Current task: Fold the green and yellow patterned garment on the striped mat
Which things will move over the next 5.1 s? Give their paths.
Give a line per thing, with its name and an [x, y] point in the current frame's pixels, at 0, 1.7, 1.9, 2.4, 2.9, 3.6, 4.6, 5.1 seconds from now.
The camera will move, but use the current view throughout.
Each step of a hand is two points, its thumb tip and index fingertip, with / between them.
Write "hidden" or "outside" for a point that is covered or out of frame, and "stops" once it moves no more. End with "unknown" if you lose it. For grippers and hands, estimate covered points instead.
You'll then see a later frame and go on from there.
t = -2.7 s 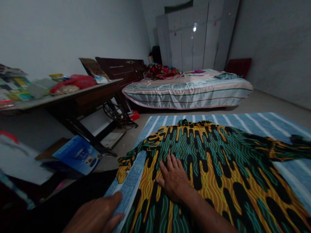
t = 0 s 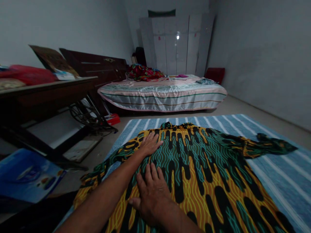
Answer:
left hand: [162, 142]/[159, 136] [135, 174]/[139, 164] [137, 175]/[137, 162] [145, 177]/[145, 165] [142, 179]/[145, 168] [137, 180]/[140, 170] [152, 170]/[144, 159] [147, 168]/[139, 159]
right hand: [127, 199]/[138, 173] [126, 205]/[143, 169] [128, 199]/[145, 167] [202, 164]/[209, 150] [216, 167]/[222, 154] stops

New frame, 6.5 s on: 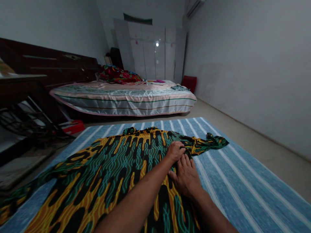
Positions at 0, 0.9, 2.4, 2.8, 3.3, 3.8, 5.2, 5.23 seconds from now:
green and yellow patterned garment: [138, 172] [138, 168] stops
left hand: [184, 149]/[185, 148] [183, 150]/[185, 150] [179, 151]/[182, 151] [180, 151]/[183, 151] [181, 152]/[182, 153] [185, 153]/[183, 154] stops
right hand: [169, 171]/[178, 156] [188, 149]/[186, 152] [193, 152]/[191, 156] [193, 154]/[190, 156] [192, 156]/[189, 156] [203, 149]/[202, 149] [215, 145]/[214, 147] [215, 143]/[214, 145]

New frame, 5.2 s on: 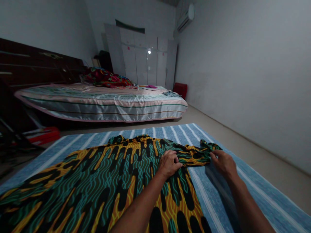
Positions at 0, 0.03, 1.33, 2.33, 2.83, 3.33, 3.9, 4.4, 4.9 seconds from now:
right hand: [211, 153]/[210, 155] [211, 152]/[210, 153] [237, 162]/[236, 162] [204, 145]/[202, 147] [194, 151]/[194, 153] [194, 147]/[195, 148] [192, 144]/[192, 144] [182, 142]/[181, 142] [217, 153]/[209, 149]

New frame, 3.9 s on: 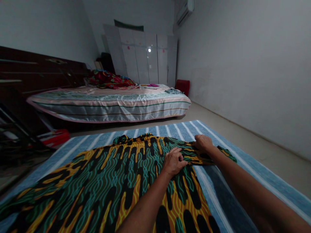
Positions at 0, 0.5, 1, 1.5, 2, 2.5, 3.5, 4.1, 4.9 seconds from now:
green and yellow patterned garment: [133, 184] [133, 185] [134, 184] [134, 182] [135, 180] [134, 178] [133, 190] [135, 196] [135, 197]
right hand: [196, 141]/[196, 141] [186, 139]/[185, 139] [223, 149]/[215, 146] [232, 139]/[235, 140] [256, 145]/[260, 146] [246, 147]/[247, 143] unknown

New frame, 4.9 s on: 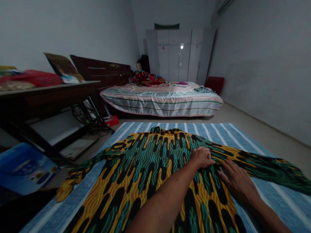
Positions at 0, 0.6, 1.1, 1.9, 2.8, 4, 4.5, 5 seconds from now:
left hand: [215, 163]/[209, 162] [186, 145]/[186, 146] [178, 146]/[176, 144] [168, 135]/[171, 130] [172, 131]/[174, 129] unknown
right hand: [219, 173]/[221, 163] [220, 174]/[221, 164] [209, 166]/[209, 159] [196, 162]/[197, 155] stops

